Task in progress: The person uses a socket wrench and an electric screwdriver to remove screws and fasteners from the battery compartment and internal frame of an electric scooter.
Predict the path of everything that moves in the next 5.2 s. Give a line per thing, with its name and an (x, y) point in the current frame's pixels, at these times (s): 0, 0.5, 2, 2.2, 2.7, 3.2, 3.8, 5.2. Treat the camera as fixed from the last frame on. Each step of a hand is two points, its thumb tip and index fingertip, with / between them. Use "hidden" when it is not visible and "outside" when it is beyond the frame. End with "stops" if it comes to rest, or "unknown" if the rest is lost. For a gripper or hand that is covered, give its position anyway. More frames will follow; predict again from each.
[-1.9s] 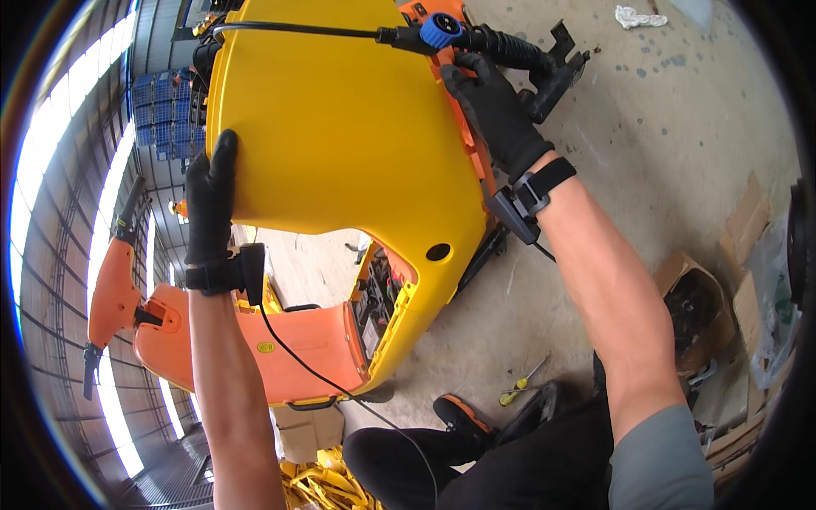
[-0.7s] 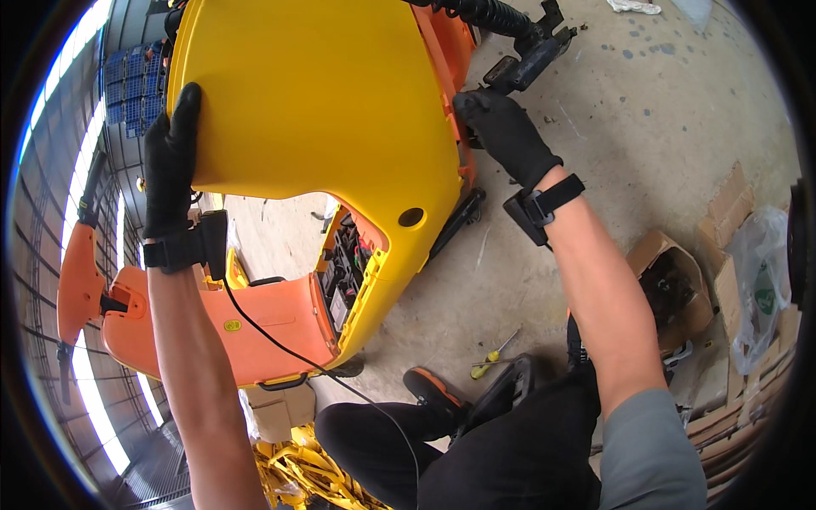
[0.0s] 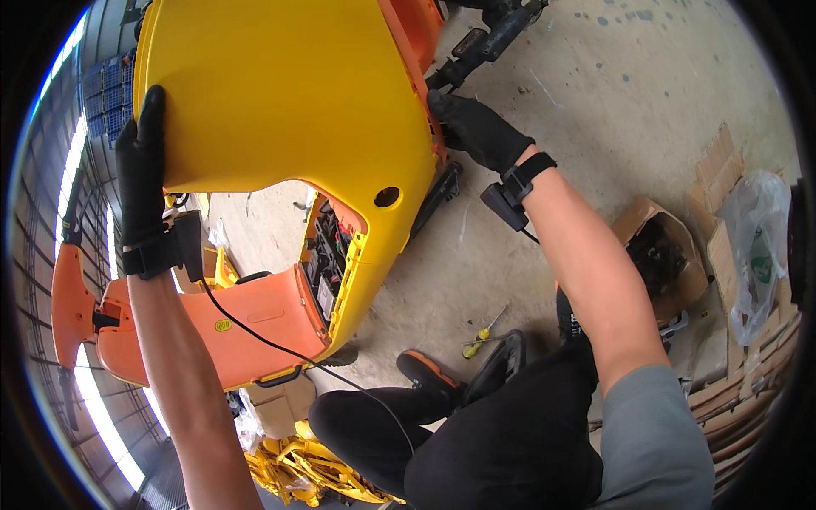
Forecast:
yellow and orange electric scooter body: (293, 134) (292, 136) (291, 135) (290, 136) (294, 145) (299, 136) (342, 123) (303, 150)
left hand: (155, 97)/(166, 119) (154, 101)/(162, 124) (132, 131)/(133, 114) (138, 120)/(139, 114) (140, 113)/(148, 118) (179, 94)/(182, 114) (233, 82)/(196, 111) (210, 87)/(179, 101)
right hand: (431, 93)/(416, 110) (425, 103)/(416, 134) (420, 135)/(415, 163) (423, 125)/(416, 160) (427, 117)/(421, 146) (439, 122)/(433, 125) (470, 84)/(455, 79) (526, 149)/(523, 158)

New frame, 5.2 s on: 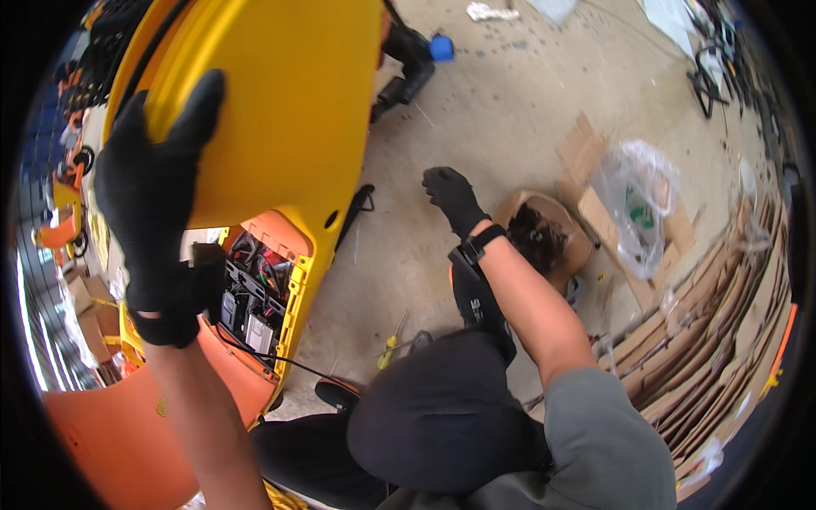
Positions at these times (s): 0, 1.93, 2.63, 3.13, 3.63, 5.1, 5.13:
yellow and orange electric scooter body: (287, 166) (279, 162) (285, 166) (297, 165) (290, 165) (201, 275) (204, 265)
left hand: (216, 89)/(158, 100) (197, 90)/(170, 106) (227, 106)/(182, 127) (228, 97)/(183, 97) (207, 108)/(162, 110) (247, 335)/(213, 313) (249, 337)/(214, 313)
right hand: (428, 172)/(424, 180) (424, 90)/(423, 84) (436, 72)/(433, 72) (446, 87)/(448, 81) (432, 87)/(431, 82) (193, 183)/(154, 109) (204, 180)/(169, 109)

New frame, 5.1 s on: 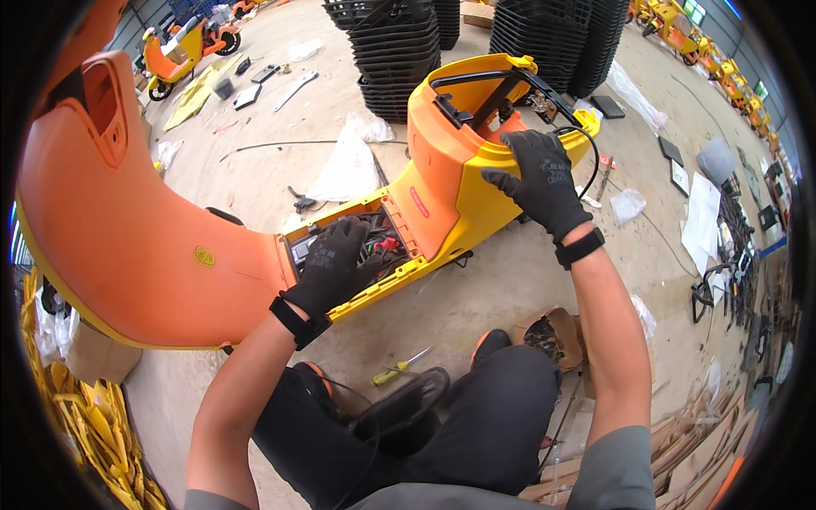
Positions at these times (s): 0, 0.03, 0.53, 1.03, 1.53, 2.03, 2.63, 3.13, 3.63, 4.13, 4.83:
yellow and orange electric scooter body: (459, 198) (454, 196) (453, 214) (477, 207) (475, 152) (463, 149) (441, 170) (442, 190) (451, 201) (460, 207) (454, 187)
left hand: (373, 263)/(365, 229) (371, 266)/(363, 231) (394, 204)/(386, 162) (505, 167)/(510, 122) (535, 171)/(501, 158) (528, 191)/(493, 179) (518, 205)/(489, 197) (536, 208)/(500, 207) (520, 209)/(504, 206) (521, 208)/(508, 204) (508, 210)/(493, 202)
right hand: (493, 167)/(509, 130) (489, 170)/(505, 134) (536, 207)/(554, 181) (572, 349)/(578, 347) (611, 130)/(609, 124) (570, 122)/(565, 125) (569, 135)/(564, 139) (573, 138)/(568, 145) (577, 146)/(570, 148) (573, 151)/(575, 149) (565, 153)/(570, 153)

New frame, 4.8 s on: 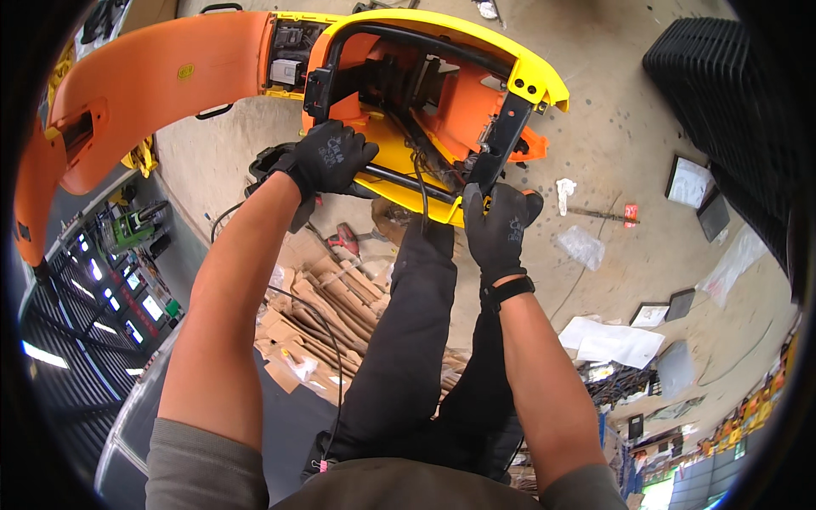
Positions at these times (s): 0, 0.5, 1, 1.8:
yellow and orange electric scooter body: (389, 96) (384, 97) (393, 91) (462, 30)
left hand: (361, 170)/(359, 155) (375, 186)/(372, 141) (320, 63)/(313, 64) (420, 19)/(415, 17)
right hand: (471, 194)/(489, 197) (478, 196)/(491, 203) (542, 191)/(552, 179) (511, 51)/(499, 63)

